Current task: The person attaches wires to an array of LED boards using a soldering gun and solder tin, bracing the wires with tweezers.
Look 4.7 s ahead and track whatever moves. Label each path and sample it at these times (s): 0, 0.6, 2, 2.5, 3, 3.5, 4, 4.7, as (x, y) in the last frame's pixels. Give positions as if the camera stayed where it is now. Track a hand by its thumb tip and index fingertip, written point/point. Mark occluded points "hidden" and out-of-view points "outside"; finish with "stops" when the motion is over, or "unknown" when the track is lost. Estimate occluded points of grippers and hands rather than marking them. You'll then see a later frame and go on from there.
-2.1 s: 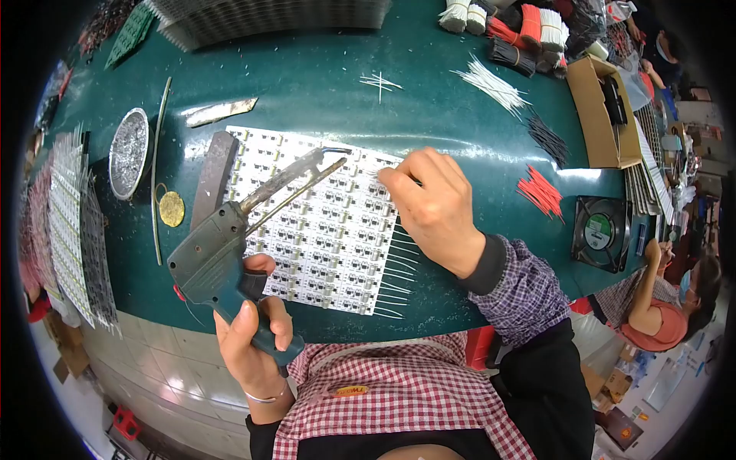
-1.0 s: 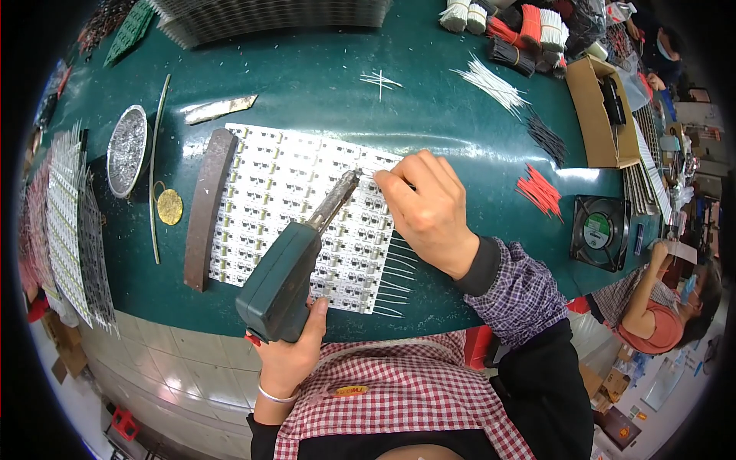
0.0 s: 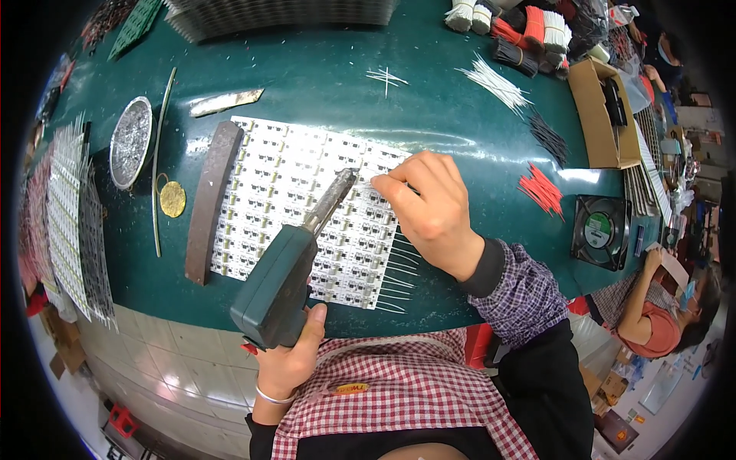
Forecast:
dark green soldering gun: (283, 270) (290, 270) (289, 278) (289, 279) (290, 277) (279, 279) (278, 283) (290, 284)
left hand: (316, 314)/(286, 277) (322, 308)/(308, 294) (320, 315)/(305, 291) (320, 318)/(304, 296) (320, 315)/(304, 295) (318, 318)/(299, 285) (313, 322)/(282, 286) (321, 320)/(305, 299)

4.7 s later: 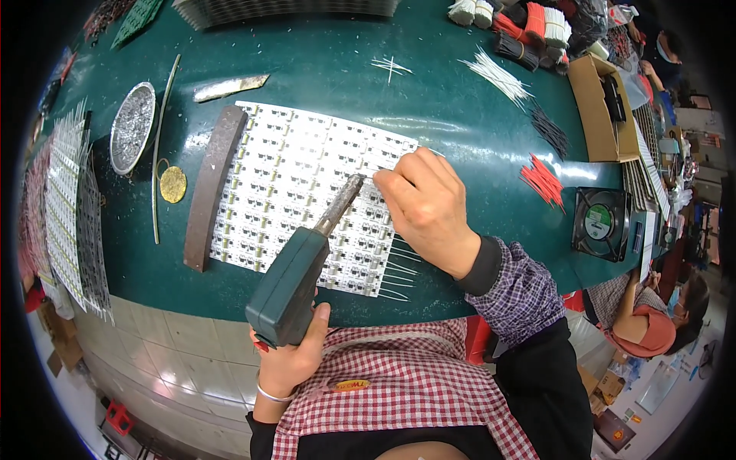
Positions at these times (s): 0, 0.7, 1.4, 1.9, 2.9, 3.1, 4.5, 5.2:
dark green soldering gun: (294, 273) (278, 278) (294, 278) (284, 280) (268, 277) (267, 278) (290, 284) (285, 288)
left hand: (326, 310)/(309, 288) (319, 316)/(304, 285) (317, 317)/(299, 286) (319, 319)/(304, 293) (306, 315)/(274, 278) (304, 315)/(271, 279) (317, 315)/(297, 293) (314, 312)/(301, 301)
right hand: (395, 193)/(386, 181) (414, 193)/(406, 184) (382, 188)/(382, 184) (387, 187)/(383, 185) (397, 145)/(400, 144) (399, 143)/(401, 140) (379, 194)/(383, 192) (380, 193)/(384, 193)

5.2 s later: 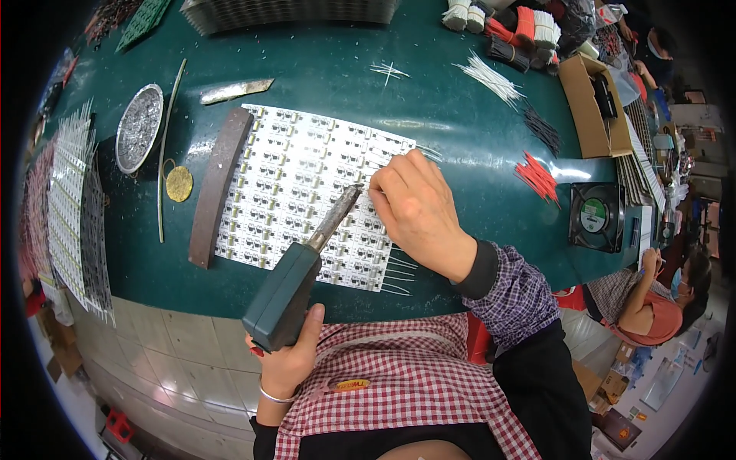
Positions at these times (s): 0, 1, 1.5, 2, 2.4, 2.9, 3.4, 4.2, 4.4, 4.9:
dark green soldering gun: (289, 284) (123, 310) (110, 261) (127, 283) (178, 304) (279, 292) (298, 288) (285, 294) (282, 294) (294, 293)
small bunch of white wires: (390, 72) (390, 72) (393, 70) (385, 76) (388, 136) (376, 204) (374, 201) (385, 210) (376, 216) (371, 210)
left hand: (317, 307)/(305, 297) (153, 297)/(118, 288) (142, 270)/(127, 261) (165, 287)/(151, 275) (220, 312)/(192, 295) (313, 315)/(294, 302) (322, 312)/(305, 296) (312, 321)/(291, 294) (313, 322)/(289, 296) (318, 323)/(298, 298)
right hand: (380, 191)/(384, 190) (394, 185)/(399, 182) (405, 84)/(414, 76) (403, 87)/(400, 78) (403, 137)/(410, 130) (391, 209)/(391, 204) (393, 208)/(390, 203) (403, 214)/(399, 208) (397, 218)/(393, 212) (389, 213)/(385, 209)

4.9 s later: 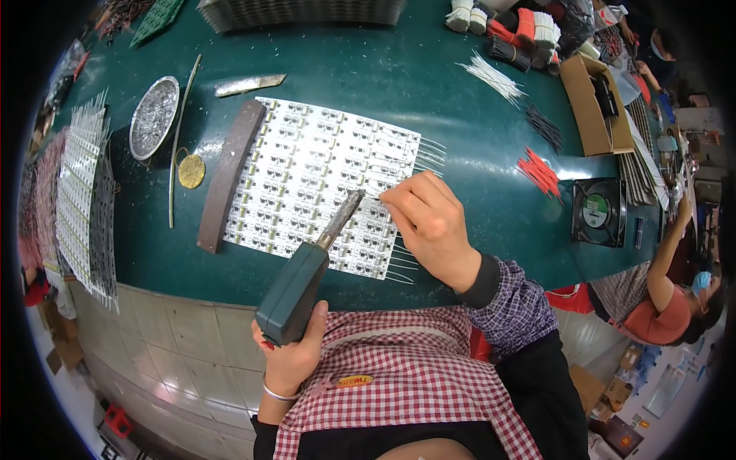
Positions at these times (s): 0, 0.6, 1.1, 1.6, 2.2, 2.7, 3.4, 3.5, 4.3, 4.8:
dark green soldering gun: (299, 282) (290, 287) (303, 282) (290, 288) (291, 291) (300, 287) (289, 293) (290, 293) (296, 294) (289, 297)
small bunch of white wires: (376, 195) (375, 195) (375, 195) (377, 197) (369, 205) (369, 202) (372, 204) (369, 209) stops
left hand: (322, 312)/(303, 286) (316, 313)/(300, 293) (327, 305)/(312, 291) (316, 314)/(300, 291) (317, 316)/(302, 301) (324, 308)/(313, 305) (315, 320)/(298, 296) (317, 322)/(296, 297) (323, 317)/(313, 312) (315, 325)/(295, 300)
right hand: (394, 204)/(391, 199) (395, 205)/(390, 198) (396, 204)/(390, 197) (397, 205)/(390, 197) (392, 211)/(385, 206) (393, 210)/(385, 206) (395, 211)/(387, 204) (392, 212)/(385, 208) stops

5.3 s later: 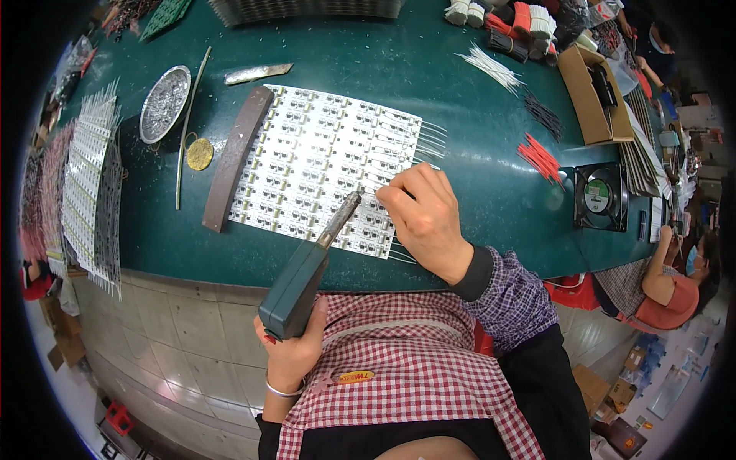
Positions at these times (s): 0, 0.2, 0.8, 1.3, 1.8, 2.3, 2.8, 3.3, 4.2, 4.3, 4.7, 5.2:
dark green soldering gun: (300, 281) (286, 284) (178, 327) (160, 353) (124, 301) (141, 219) (147, 203) (150, 195) (147, 208) stops
white LED board panel: (325, 169) (325, 169) (325, 169) (329, 152) (322, 153) (350, 175) (377, 124) hidden outside stops
brown metal weight bar: (236, 158) (236, 158) (236, 158) (218, 164) (155, 177) stops
left hand: (325, 302)/(316, 298) (316, 306)/(302, 293) (231, 307)/(209, 287) (206, 328)/(193, 318) (167, 286)/(164, 273) (177, 227)/(185, 217) (180, 210)/(177, 222) (187, 201)/(178, 227) (100, 243)/(107, 230) (100, 241)/(106, 229) (106, 246)/(109, 232) (114, 255)/(125, 237)
right hand: (396, 203)/(387, 197) (392, 198)/(386, 195) (369, 187)/(364, 176) (257, 190)/(254, 137) (259, 251)/(240, 187) (344, 285)/(307, 264) (513, 200)/(507, 172) unknown

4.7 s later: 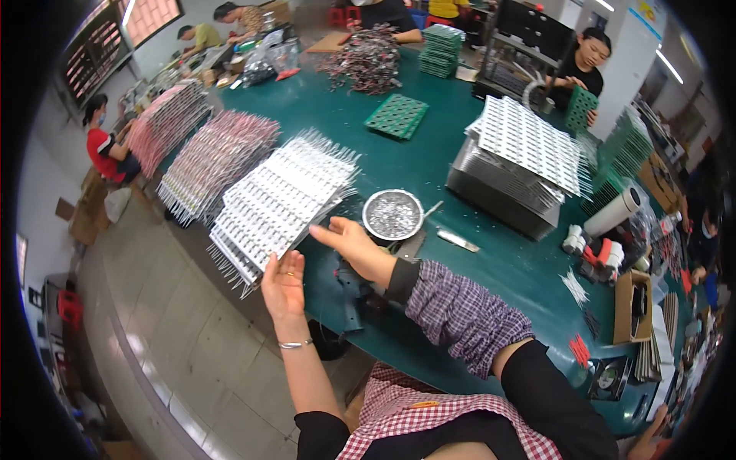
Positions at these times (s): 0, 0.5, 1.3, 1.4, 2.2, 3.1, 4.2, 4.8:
stack of white-wired LED boards: (286, 201) (287, 202) (285, 203) (287, 201) (290, 201) (303, 198) (527, 132) (538, 130)
left hand: (270, 255)/(277, 247) (273, 267)/(288, 262) (210, 218)/(215, 224) (211, 216)/(216, 223) (225, 196)/(231, 222) (247, 195)/(258, 203) (479, 168)/(483, 169) (545, 174)/(518, 160)
right hand: (310, 230)/(323, 224) (302, 201)/(305, 198) (287, 220)/(288, 219) (285, 220)/(287, 219) (299, 205)/(298, 210) (316, 195)/(308, 196) (569, 141)/(549, 133) (574, 125)/(562, 127)

